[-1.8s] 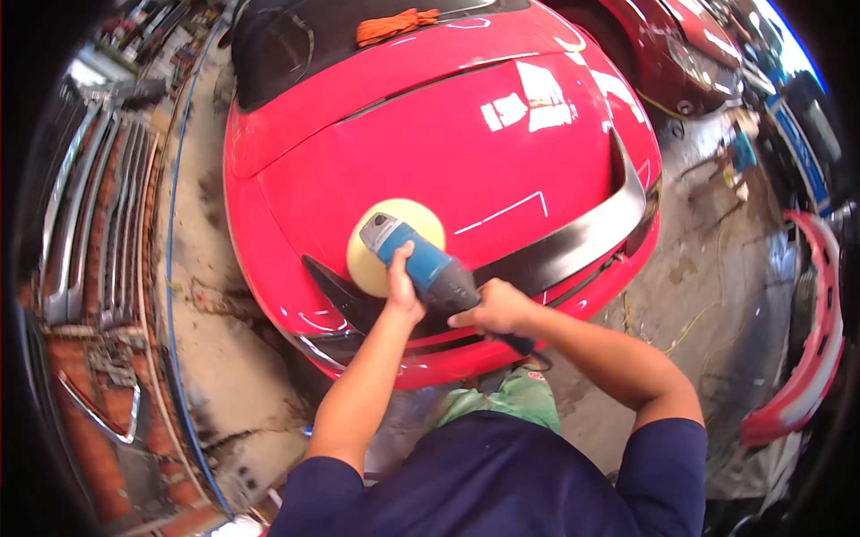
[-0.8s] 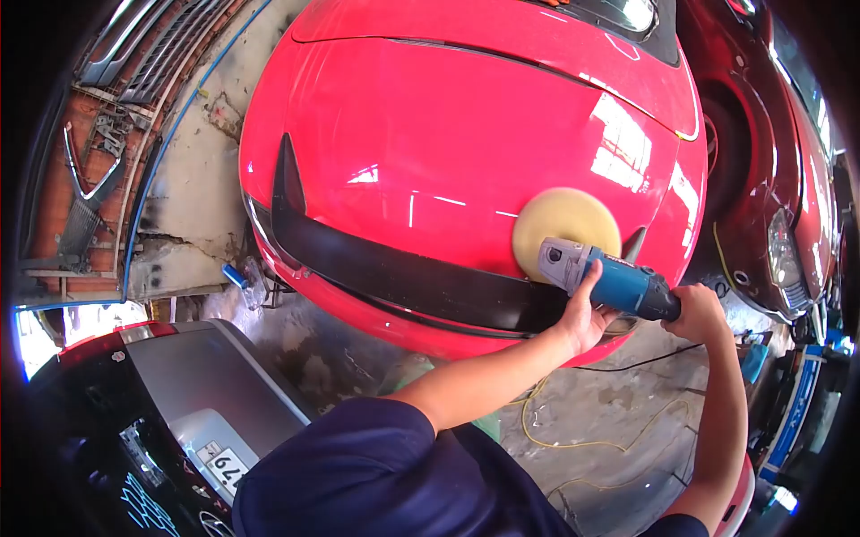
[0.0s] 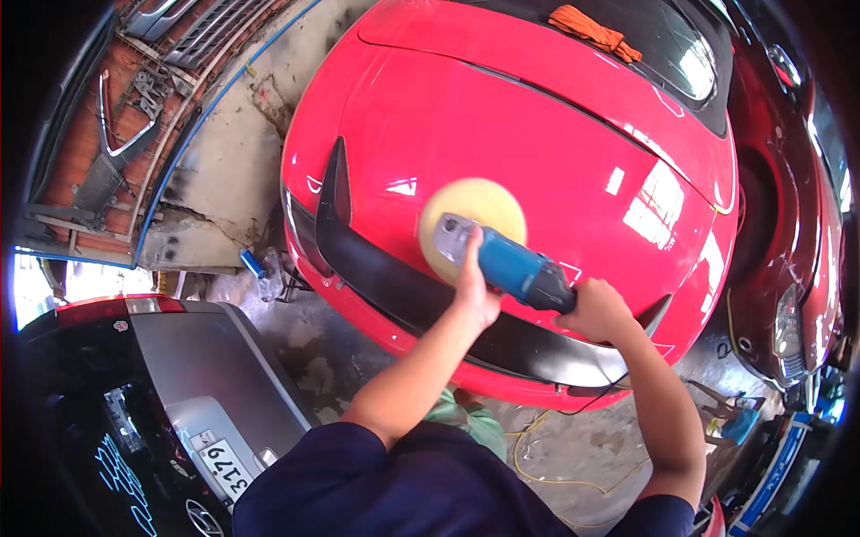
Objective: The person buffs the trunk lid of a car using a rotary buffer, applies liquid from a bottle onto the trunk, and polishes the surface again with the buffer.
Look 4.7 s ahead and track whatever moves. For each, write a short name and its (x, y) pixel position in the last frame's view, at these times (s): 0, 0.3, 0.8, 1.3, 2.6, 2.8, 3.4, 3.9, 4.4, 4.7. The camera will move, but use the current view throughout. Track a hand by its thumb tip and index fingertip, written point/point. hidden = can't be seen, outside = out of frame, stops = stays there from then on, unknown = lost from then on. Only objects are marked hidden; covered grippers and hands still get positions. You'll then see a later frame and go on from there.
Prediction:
blue rotary buffer with yellow pad: (493, 254) (471, 236) (615, 303) (649, 313) (380, 196) (371, 155) (349, 169) (340, 146) (359, 128) (438, 165)
left hand: (470, 229)/(492, 235) (445, 210)/(475, 219) (607, 283)/(625, 292) (639, 299)/(655, 305) (348, 181)/(395, 183) (344, 146)/(384, 142) (328, 166)/(360, 155) (323, 142)/(355, 135) (337, 119)/(369, 121) (416, 144)/(448, 153)
right hand: (561, 323)/(575, 307) (544, 302)/(560, 289) (670, 360)/(676, 344) (708, 350)/(711, 336) (464, 206)/(477, 186) (445, 187)/(468, 169) (406, 184)/(431, 165) (385, 160)/(410, 143) (416, 163)/(444, 153) (498, 230)/(523, 225)

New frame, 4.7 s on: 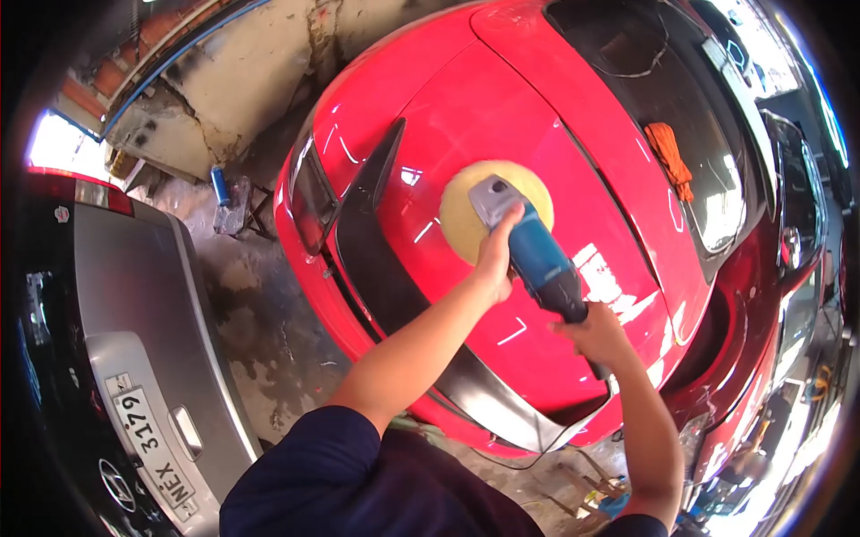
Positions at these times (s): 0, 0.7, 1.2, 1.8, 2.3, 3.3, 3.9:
blue rotary buffer with yellow pad: (523, 235) (580, 456) (515, 351) (469, 233) (485, 293) (583, 403) (571, 424)
left hand: (517, 204)/(526, 219) (587, 493)/(594, 449) (512, 316)/(535, 347) (454, 201)/(484, 229) (474, 266)/(500, 297) (595, 405)/(586, 390) (573, 441)/(568, 416)
right hand: (552, 329)/(571, 332) (496, 506)/(511, 505) (479, 432)/(492, 437) (464, 322)/(489, 350) (472, 385)/(496, 396) (543, 431)/(516, 428) (554, 418)/(540, 395)

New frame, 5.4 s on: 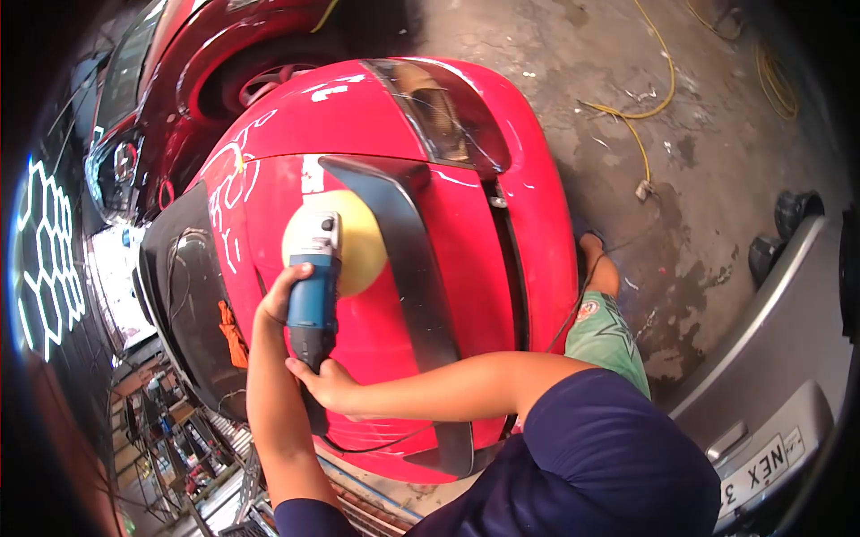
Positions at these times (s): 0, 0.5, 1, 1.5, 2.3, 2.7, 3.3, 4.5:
blue rotary buffer with yellow pad: (314, 274) (330, 368) (305, 260) (289, 265) (297, 340) (419, 515) outside (372, 445)
left hand: (306, 266)/(330, 269) (323, 362)/(342, 350) (295, 243)/(315, 239) (287, 263)/(308, 249) (288, 351)/(315, 315) outside/(408, 494) outside (365, 448)/(369, 429)
right hand: (287, 359)/(299, 373) (360, 435)/(384, 443) (333, 313)/(359, 332) (327, 307)/(357, 321) (362, 382)/(384, 354) (502, 512)/(489, 472) outside/(557, 536) (419, 468)/(436, 457)

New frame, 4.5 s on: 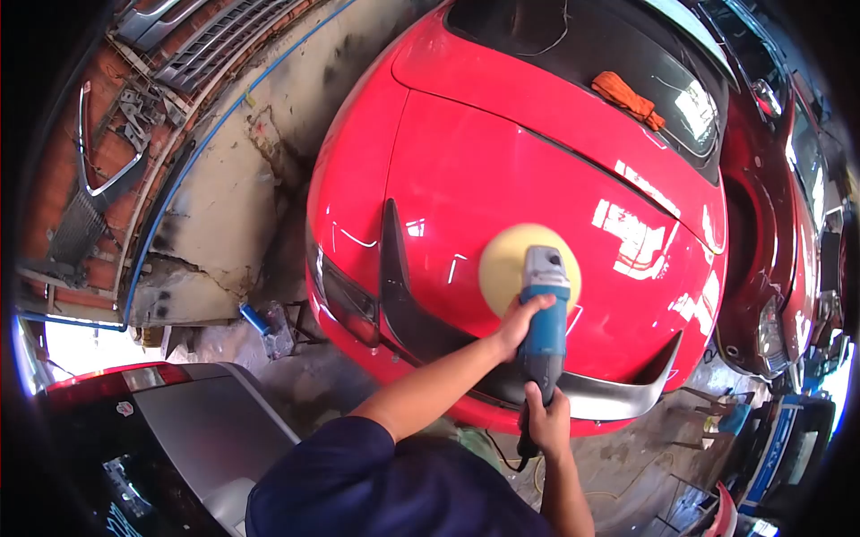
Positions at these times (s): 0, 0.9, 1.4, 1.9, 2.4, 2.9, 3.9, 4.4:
blue rotary buffer with yellow pad: (544, 302) (432, 179) (572, 256) (633, 308) (544, 270) (677, 335) (646, 334) (697, 353)
left hand: (547, 296)/(554, 301) (406, 178)/(451, 176) (562, 249)/(594, 261) (639, 293)/(639, 305) (523, 250)/(547, 263) (680, 322)/(678, 335) (651, 321)/(639, 329) (705, 353)/(693, 342)
right hand: (526, 384)/(527, 400) (457, 250)/(497, 246) (578, 343)/(601, 349) (613, 380)/(624, 389) (546, 352)/(564, 354) (660, 395)/(665, 403) (633, 397)/(617, 398) (677, 381)/(660, 385)

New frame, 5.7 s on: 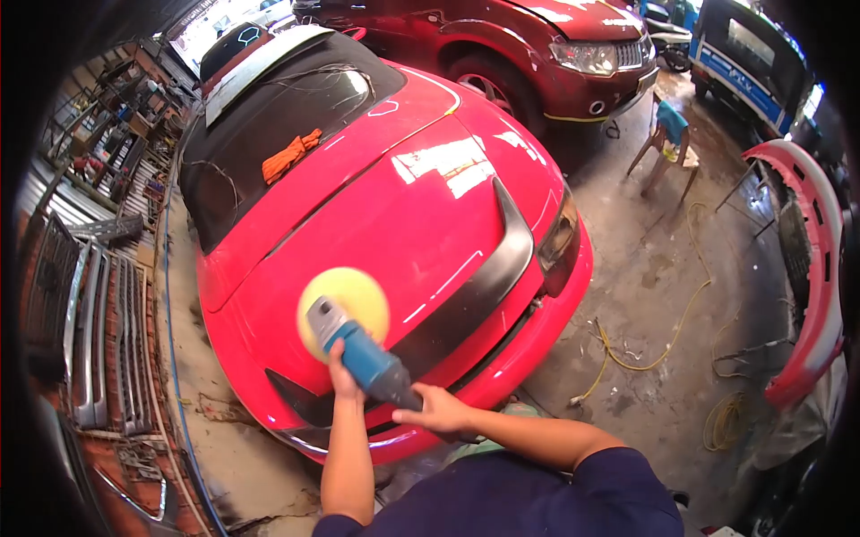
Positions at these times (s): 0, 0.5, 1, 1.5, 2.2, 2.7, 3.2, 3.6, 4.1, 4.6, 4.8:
blue rotary buffer with yellow pad: (349, 344) (304, 517) (375, 516) (391, 522) (416, 529) outside (428, 519) (476, 518) (545, 480) (547, 448) (539, 458)
blue squeeze bottle: (333, 511) (333, 511) (333, 511) (333, 511) (320, 520) (492, 291) (496, 125) (445, 58) (405, 131) (462, 109) (483, 109)
left hand: (334, 340)/(366, 334) outside/(295, 501) (387, 512)/(372, 514) (390, 522)/(392, 520) (418, 530)/(419, 524) outside (410, 514)/(413, 512) (444, 511)/(449, 513) (473, 480)/(479, 486) (469, 448)/(473, 457) (468, 443)/(471, 454)
right hand: (395, 416)/(408, 398) outside (308, 513)/(304, 508) (343, 510)/(339, 500) (330, 516)/(329, 509) (580, 335)/(552, 245) (525, 96)/(521, 104) (430, 65)/(440, 56) (402, 141)/(405, 133) (456, 116)/(461, 108) (475, 113)/(480, 109)

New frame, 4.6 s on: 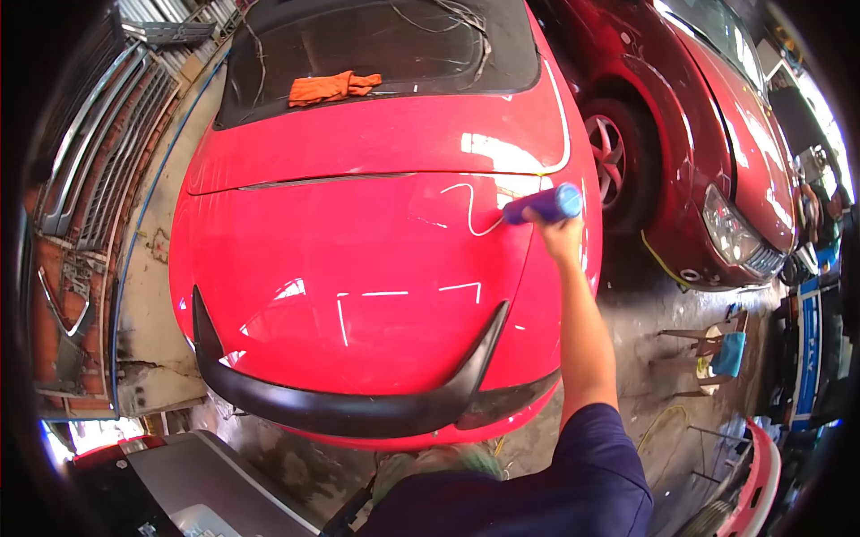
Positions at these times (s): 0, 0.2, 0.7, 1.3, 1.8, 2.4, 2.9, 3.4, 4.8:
blue rotary buffer with yellow pad: (336, 529) (323, 531) (315, 531) (325, 534) (325, 501) hidden hidden (309, 520) (486, 313)
blue squeeze bottle: (542, 207) (566, 225) (465, 191) (370, 173) (301, 149) (304, 65) (326, 71) stops
left hand: (285, 488)/(290, 487) (285, 488)/(289, 486) (284, 497)/(287, 494) (292, 515)/(299, 513) (261, 480)/(269, 479) (229, 421)/(238, 423) (235, 421)/(244, 421) (294, 519)/(300, 503) (506, 318)/(487, 294)
right hand: (526, 209)/(543, 202) (553, 223)/(565, 218) (452, 203)/(465, 194) (350, 166)/(360, 171) (322, 140)/(302, 126) (324, 65)/(314, 57) (341, 166)/(327, 148) (380, 500)/(372, 478) (430, 376)/(430, 379)

